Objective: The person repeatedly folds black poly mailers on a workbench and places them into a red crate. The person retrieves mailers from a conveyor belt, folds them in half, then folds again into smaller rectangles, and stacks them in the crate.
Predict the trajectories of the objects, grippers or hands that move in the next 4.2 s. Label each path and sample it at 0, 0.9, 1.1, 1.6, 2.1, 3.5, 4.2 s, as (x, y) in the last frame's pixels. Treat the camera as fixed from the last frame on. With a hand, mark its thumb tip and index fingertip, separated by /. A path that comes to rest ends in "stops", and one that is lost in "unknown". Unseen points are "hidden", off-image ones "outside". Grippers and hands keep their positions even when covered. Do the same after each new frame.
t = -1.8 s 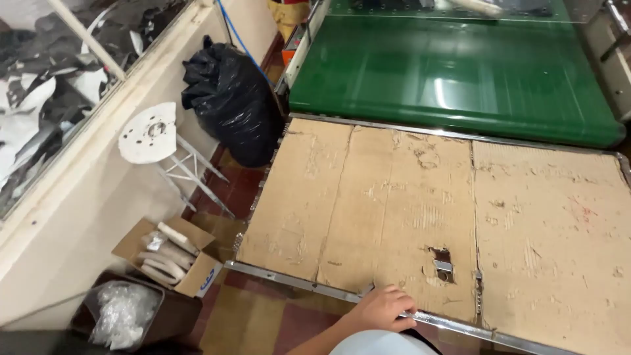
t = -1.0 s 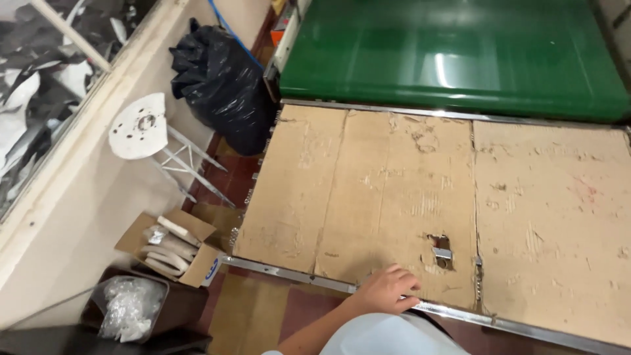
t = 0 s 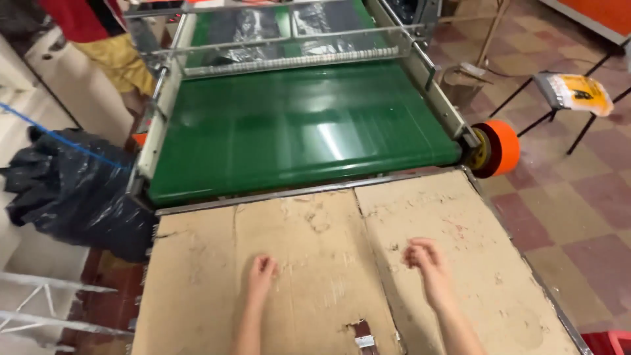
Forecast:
black poly mailer bundle: (245, 35) (245, 35) (235, 153) (223, 276) (230, 223) stops
black poly mailer bundle: (330, 28) (330, 28) (364, 127) (362, 204) (373, 208) outside (452, 322)
left hand: (273, 255)/(272, 255) (228, 198)/(245, 197) (224, 216)/(226, 230) outside outside outside (366, 269)/(359, 254)
right hand: (409, 242)/(404, 237) (394, 174)/(380, 179) (387, 194)/(386, 196) (348, 271)/(360, 251) (361, 246)/(362, 239) outside (538, 321)/(546, 309)

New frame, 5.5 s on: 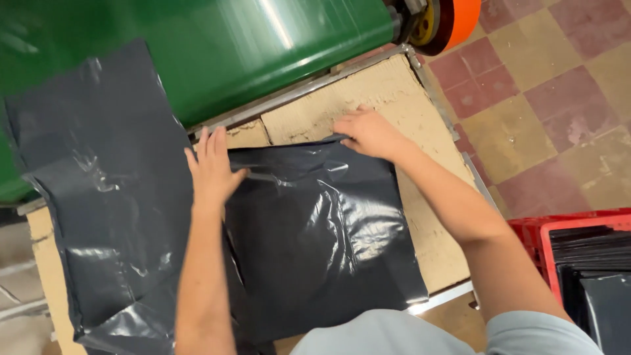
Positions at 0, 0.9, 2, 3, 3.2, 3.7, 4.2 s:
black poly mailer bundle: (108, 197) (108, 197) (108, 197) (108, 197) (182, 283) (165, 330) (176, 328)
black poly mailer bundle: (320, 237) (325, 182) (328, 190) (352, 202) stops
left hand: (243, 173)/(222, 130) (284, 254)/(286, 238) (304, 263)/(285, 228) (263, 227)/(248, 212) (168, 280)/(130, 270) outside outside
right hand: (345, 143)/(335, 134) (395, 207)/(392, 199) (350, 192)/(353, 156) (408, 233)/(420, 223) (296, 302)/(299, 289) outside/(247, 353) outside

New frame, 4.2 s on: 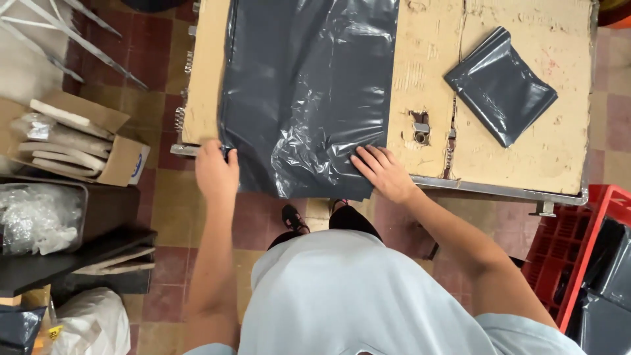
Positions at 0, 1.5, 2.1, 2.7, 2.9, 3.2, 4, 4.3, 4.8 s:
black poly mailer bundle: (306, 97) (328, 16) (324, 6) (312, 25) (312, 43) (317, 39) (353, 81) (367, 86) (534, 69)
left hand: (232, 151)/(218, 146) outside outside outside/(260, 2) outside/(242, 1) (262, 111)/(268, 79) (333, 48)/(310, 49) (338, 61)/(327, 48) (510, 35)/(496, 21)
right hand: (369, 182)/(352, 157) outside outside (378, 67)/(373, 51) (380, 89)/(369, 76) (350, 88)/(352, 77) (357, 116)/(351, 118) (372, 116)/(364, 121) (553, 96)/(567, 98)

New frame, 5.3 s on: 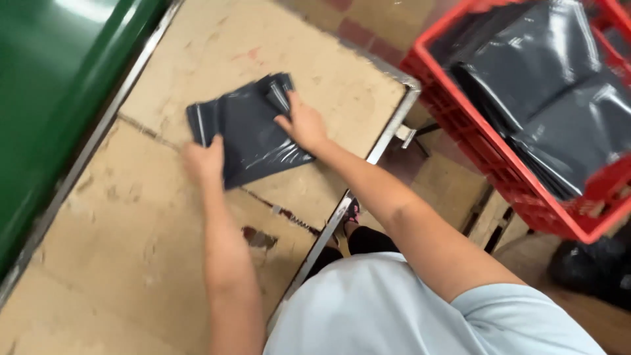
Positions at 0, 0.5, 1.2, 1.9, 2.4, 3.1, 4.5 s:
black poly mailer bundle: (251, 130) (471, 117) (628, 132) (603, 126) (591, 125) outside (605, 109)
black poly mailer bundle: (254, 126) (416, 120) hidden hidden hidden hidden hidden
left hand: (218, 139)/(197, 145) (372, 94)/(380, 77) (558, 123)/(543, 105) (546, 181)/(595, 140) (533, 179)/(590, 139) (588, 158)/(594, 114) (326, 122)/(308, 116)
right hand: (276, 118)/(288, 93) (433, 108)/(423, 76) outside (582, 75)/(571, 89) (585, 72)/(582, 87) (608, 55)/outside (439, 9)/(417, 17)

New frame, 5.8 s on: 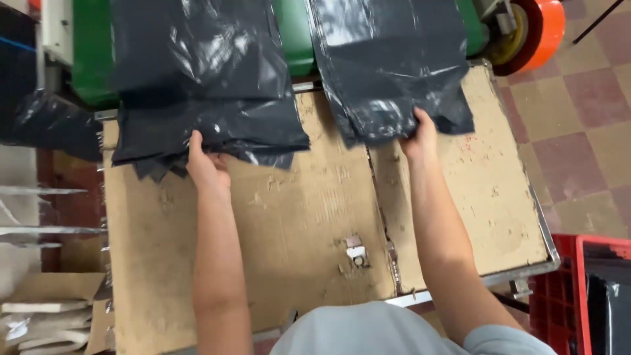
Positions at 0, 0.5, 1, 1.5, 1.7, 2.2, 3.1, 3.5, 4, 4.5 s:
black poly mailer bundle: (205, 84) (233, 256) (242, 238) (226, 252) (226, 263) (236, 275) (242, 302) outside (226, 179) (233, 173)
black poly mailer bundle: (392, 64) (422, 213) stops
left hand: (200, 130)/(202, 136) (222, 342)/(222, 322) (215, 226)/(221, 207) (220, 314)/(224, 310) outside (265, 320)/(251, 318) outside outside (151, 156)/(122, 133) (175, 267)/(162, 287)
right hand: (413, 105)/(409, 108) (371, 290)/(317, 288) (340, 290)/(340, 280) (341, 297)/(343, 280) (336, 282)/(329, 284) (333, 284)/(330, 284) (326, 341)/(323, 316) outside (283, 107)/(288, 105) (325, 238)/(339, 240)

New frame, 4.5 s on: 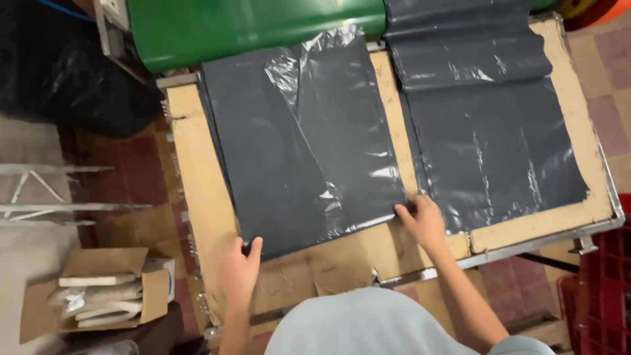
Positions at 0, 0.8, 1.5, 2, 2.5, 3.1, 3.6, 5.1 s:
black poly mailer bundle: (304, 143) (307, 148) (326, 199) (317, 204) (322, 205) (324, 211) (322, 250) (350, 218)
black poly mailer bundle: (483, 113) (483, 113) (483, 113) (483, 113) (483, 113) (483, 113) (483, 113) (500, 117)
left hand: (258, 240)/(246, 259) (296, 159)/(297, 143) (210, 149)/(255, 151) (242, 184)/(220, 173) (294, 201)/(261, 172) (295, 268)/(276, 235) (290, 235)/(290, 246) (430, 202)/(450, 192)
right hand: (398, 207)/(410, 208) (326, 62)/(348, 49) (396, 155)/(381, 147) (381, 237)/(379, 213) (332, 178)/(352, 143) (363, 215)/(374, 192) (332, 283)/(330, 273) (562, 162)/(552, 156)

